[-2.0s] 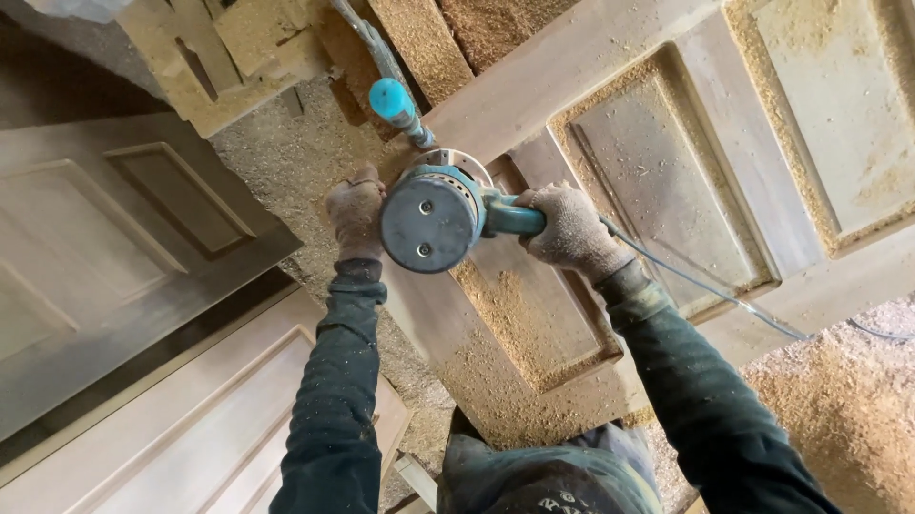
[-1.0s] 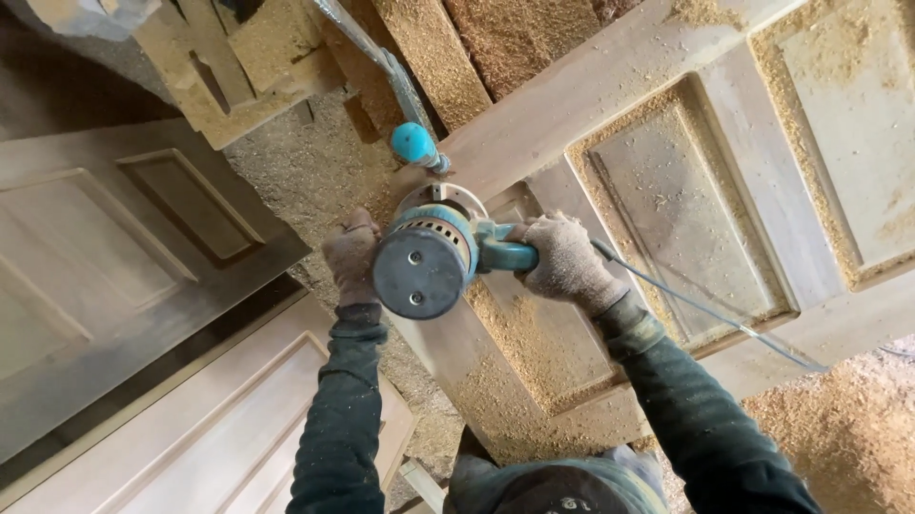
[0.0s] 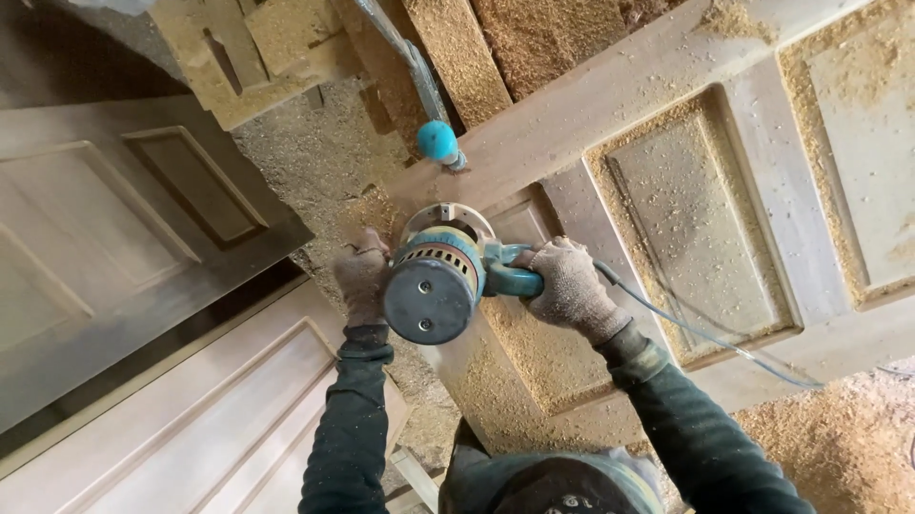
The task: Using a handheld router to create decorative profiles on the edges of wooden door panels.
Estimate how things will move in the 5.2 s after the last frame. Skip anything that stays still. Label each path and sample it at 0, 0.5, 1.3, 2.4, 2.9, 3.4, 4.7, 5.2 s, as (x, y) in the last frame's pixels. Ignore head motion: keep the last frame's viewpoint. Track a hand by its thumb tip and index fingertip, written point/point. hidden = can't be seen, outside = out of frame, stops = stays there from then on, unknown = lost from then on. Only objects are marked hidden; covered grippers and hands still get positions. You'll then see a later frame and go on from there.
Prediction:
teal handheld router: (439, 281) (455, 307) (456, 303) (511, 390) (528, 423) (541, 448) (609, 428) (636, 423)
left hand: (375, 234)/(392, 252) (394, 262)/(409, 277) (379, 254)/(398, 266) (448, 335)/(461, 350) (474, 366)/(484, 380) (494, 384)/(501, 397) (588, 355)/(578, 362) (619, 355)/(604, 360)
right hand: (527, 295)/(516, 273) (540, 325)/(530, 302) (543, 322)/(541, 303) (585, 417)/(583, 396) (594, 458)/(591, 435) (598, 494)/(600, 472) (645, 488)/(655, 464) (672, 477)/(679, 452)

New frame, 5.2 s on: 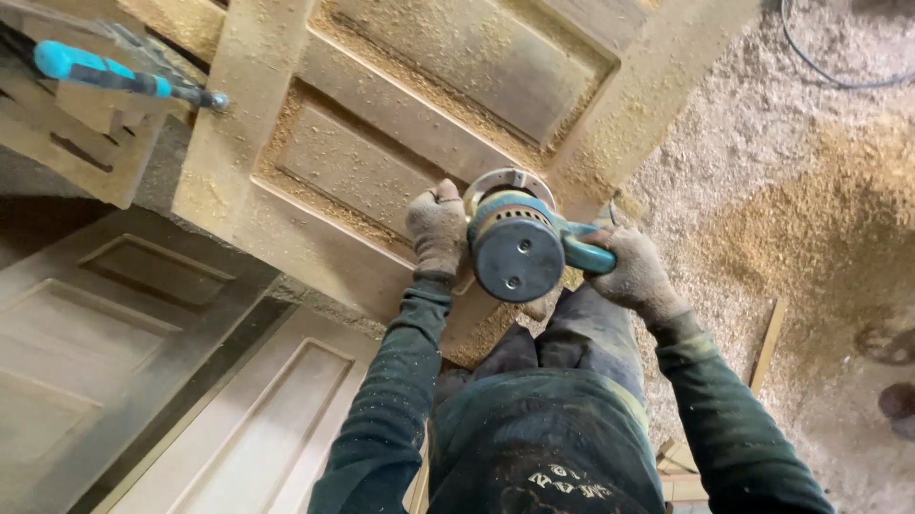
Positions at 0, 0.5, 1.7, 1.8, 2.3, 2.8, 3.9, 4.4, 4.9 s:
teal handheld router: (516, 240) (465, 202) (334, 99) (332, 93) (289, 78) (275, 81) (276, 117) (280, 133) (264, 171)
left hand: (449, 181)/(457, 198) (382, 152)/(396, 168) (241, 98)/(264, 101) (234, 102)/(252, 100) (195, 81)/(220, 91) (176, 103)/(195, 95) (194, 139)/(212, 138) (197, 153)/(217, 149) (181, 188)/(197, 184)
right hand: (587, 274)/(578, 247) (543, 230)/(532, 200) (406, 101)/(383, 67) (401, 94)/(376, 60) (370, 66)/(346, 35) (362, 65)/(339, 36) (343, 99)/(322, 75) (350, 114)/(329, 91) (339, 149)/(318, 128)

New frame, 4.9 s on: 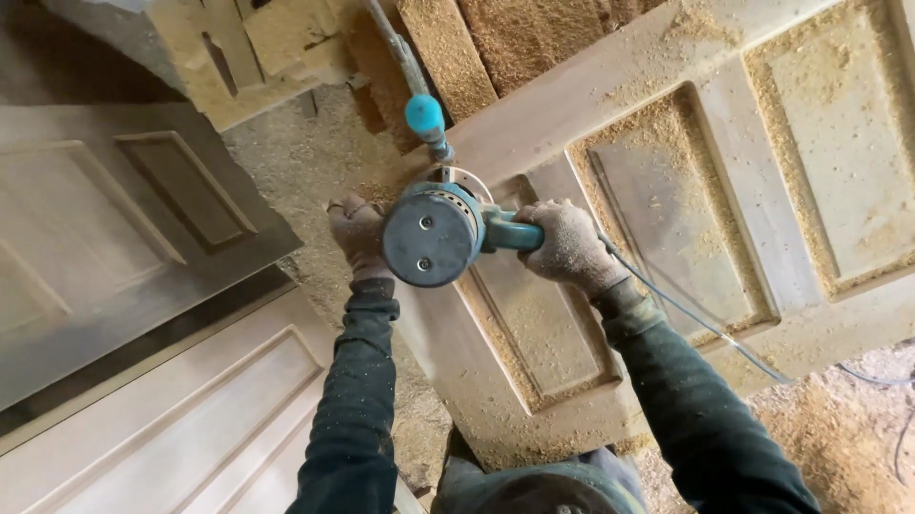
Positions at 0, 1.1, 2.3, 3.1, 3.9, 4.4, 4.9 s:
teal handheld router: (437, 230) (483, 212) (526, 181) (538, 205) (576, 282) (592, 311) (601, 339)
left hand: (347, 197)/(358, 196) (385, 178)/(408, 192) (430, 152)/(438, 151) (446, 168)/(468, 174) (485, 239)/(503, 241) (508, 260)/(522, 270) (525, 284)/(543, 298)
right hand: (523, 257)/(515, 229) (571, 240)/(558, 209) (611, 208)/(600, 175) (618, 237)/(610, 205) (649, 315)/(641, 286) (661, 345)/(656, 320) (671, 376)/(666, 348)

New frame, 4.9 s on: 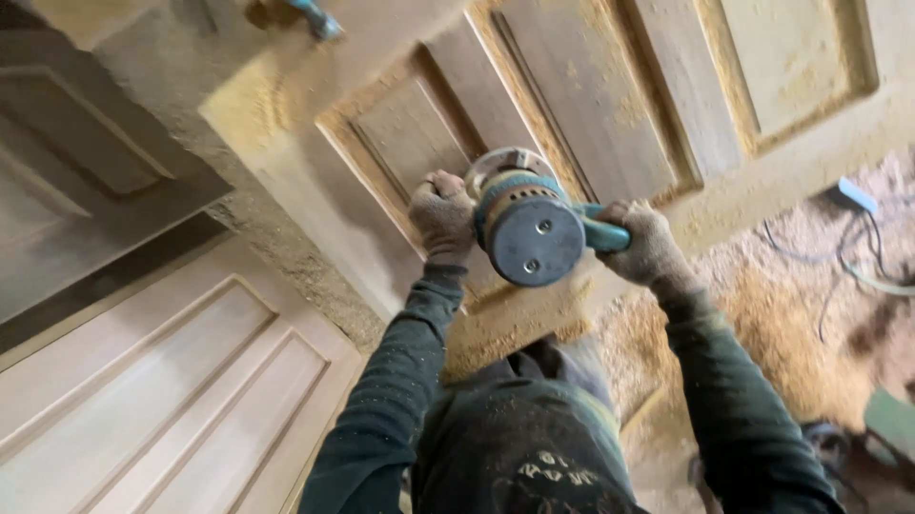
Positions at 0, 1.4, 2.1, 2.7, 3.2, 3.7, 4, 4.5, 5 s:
teal handheld router: (528, 224) (566, 290) (569, 300) (567, 305) (524, 323) (503, 335) (493, 340) (478, 346) (474, 350)
left hand: (440, 172)/(463, 186) (490, 236)/(504, 248) (499, 240)/(512, 252) (511, 234)/(511, 241) (467, 255)/(477, 266) (447, 270)/(460, 280) (436, 275)/(451, 283) (418, 287)/(434, 294) (411, 300)/(428, 306)
right hand: (601, 254)/(595, 226) (625, 320)/(620, 294) (623, 336)/(621, 312) (606, 346)/(610, 323) (565, 367)/(569, 345) (550, 377)/(550, 353) (540, 383)/(541, 356) (532, 386)/(531, 361) (535, 384)/(529, 357)

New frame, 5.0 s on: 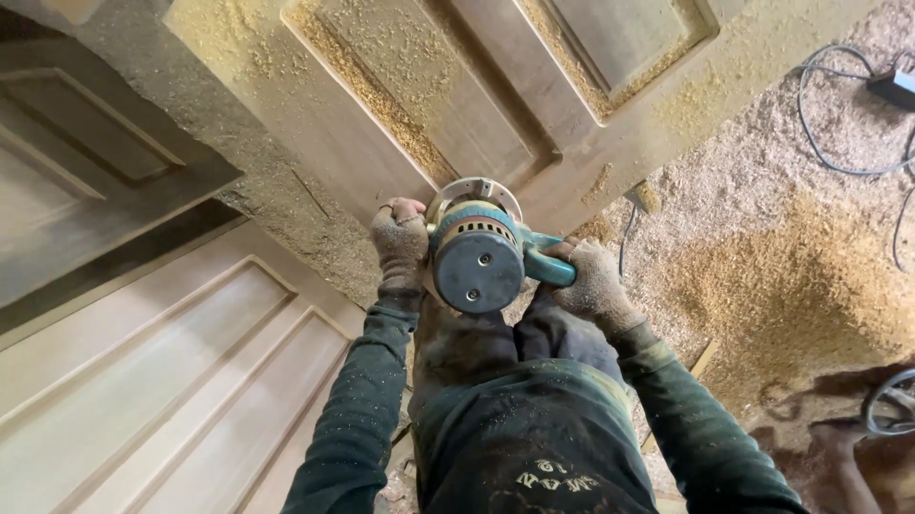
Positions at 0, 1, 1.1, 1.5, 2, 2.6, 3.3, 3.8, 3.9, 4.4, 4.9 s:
teal handheld router: (479, 253) (441, 203) (433, 195) (404, 159) (367, 115) (301, 36) outside outside outside (408, 205) (496, 202)
left hand: (404, 202)/(424, 210) (357, 175)/(379, 179) (351, 165)/(373, 171) (316, 123)/(341, 131) (276, 90)/(304, 97) (208, 26)/(242, 31) outside outside outside (326, 115)/(352, 153) (447, 122)/(448, 154)
right hand: (552, 286)/(542, 255) (529, 216)/(516, 192) (518, 211)/(508, 185) (493, 184)/(483, 153) (463, 139)/(451, 106) (401, 51)/(384, 17) (375, 15)/outside outside outside (505, 271)/(470, 238) (541, 252)/(538, 237)

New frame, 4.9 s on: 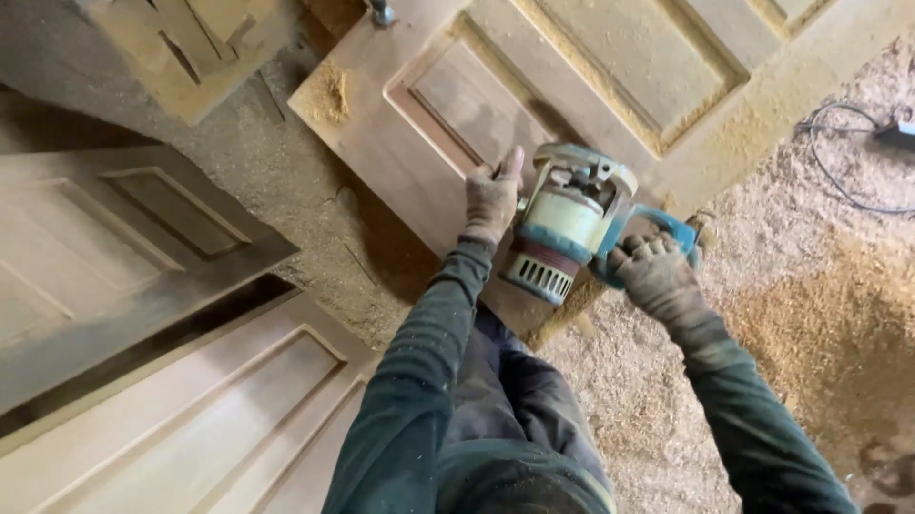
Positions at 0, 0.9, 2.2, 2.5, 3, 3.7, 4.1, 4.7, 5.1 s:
teal handheld router: (569, 221) (564, 240) stops
bar clamp with turquoise handle: (380, 9) (380, 9) (380, 9) (380, 9) (380, 9) (380, 9) outside outside outside
left hand: (523, 152)/(521, 182) (469, 183)/(471, 151) (328, 163)/(346, 112) (276, 120)/(270, 69) (333, 144)/(304, 62) outside outside outside outside
right hand: (616, 267)/(611, 254) (521, 374)/(556, 355) (355, 243)/(386, 199) (364, 259)/(415, 232) (377, 267)/(413, 233) outside outside outside outside

